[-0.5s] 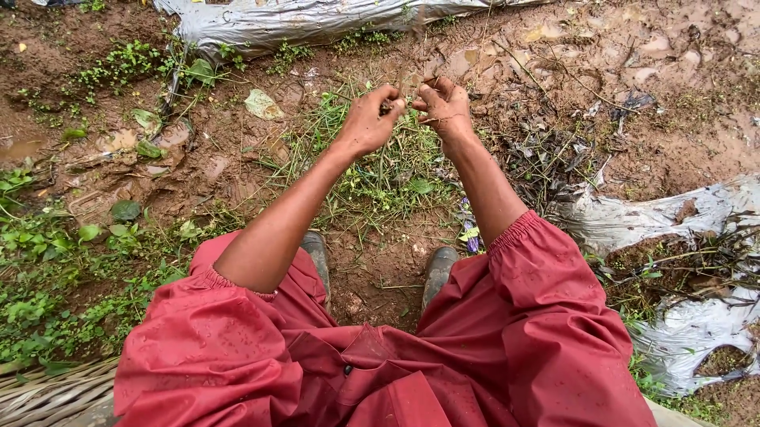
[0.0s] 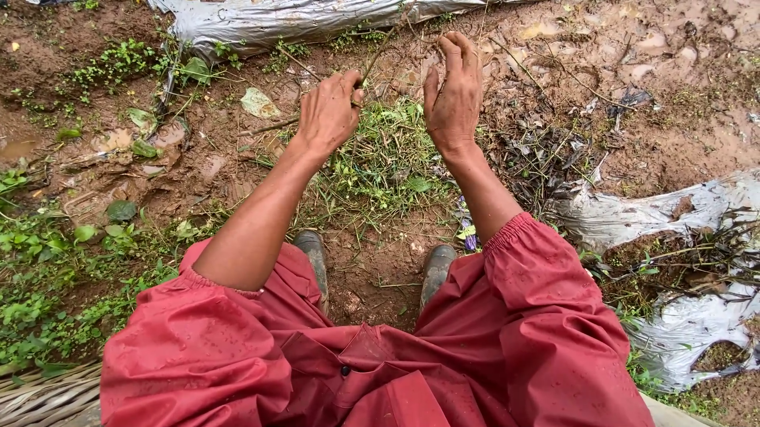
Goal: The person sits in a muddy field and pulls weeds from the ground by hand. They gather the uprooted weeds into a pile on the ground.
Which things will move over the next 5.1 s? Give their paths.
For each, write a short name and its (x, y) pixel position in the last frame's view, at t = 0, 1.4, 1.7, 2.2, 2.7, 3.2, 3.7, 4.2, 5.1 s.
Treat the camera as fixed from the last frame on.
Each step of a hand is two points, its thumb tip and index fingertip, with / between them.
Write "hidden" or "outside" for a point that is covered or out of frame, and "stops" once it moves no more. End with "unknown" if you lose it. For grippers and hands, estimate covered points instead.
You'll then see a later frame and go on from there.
thin branched plant stem: (356, 90) (369, 95) (356, 90) (363, 90) (375, 91) (385, 98) (374, 90) (377, 98) (364, 103)
left hand: (349, 89)/(355, 87) (364, 100)/(365, 109) (347, 93)/(348, 99) (361, 91)/(359, 96) (369, 96)/(369, 106) (388, 97)/(391, 101) (375, 90)/(375, 93) (378, 93)/(376, 105) (379, 78)/(379, 105)
right hand: (436, 65)/(440, 37) (412, 80)/(420, 88) (396, 77)/(402, 85) (386, 87)/(386, 73) (383, 89)/(394, 97) (415, 65)/(408, 79) (438, 67)/(435, 72) (393, 98)/(378, 92) (392, 88)/(388, 91)

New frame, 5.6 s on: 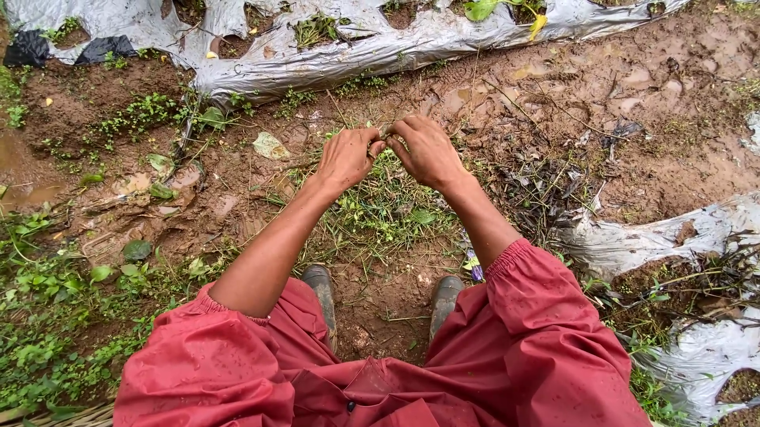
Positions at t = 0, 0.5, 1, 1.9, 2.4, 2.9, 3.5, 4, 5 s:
thin branched plant stem: (378, 138) (375, 137) (375, 137) (379, 141) (377, 128) (375, 139) (373, 144) (388, 145) (389, 127)
left hand: (380, 148)/(374, 154) (380, 141)/(379, 139) (371, 138)/(376, 139) (380, 125)/(384, 127) (375, 112)/(375, 114) (378, 143)/(376, 143) (379, 135)/(370, 153) (392, 140)/(385, 156) (388, 134)/(376, 137)
right hand: (391, 144)/(390, 137) (392, 135)/(398, 134) (393, 142)/(401, 146) (382, 143)/(388, 128) (388, 137)/(384, 144) (392, 145)/(394, 146) (392, 137)/(394, 148) (405, 127)/(401, 136) (407, 113)/(407, 117)

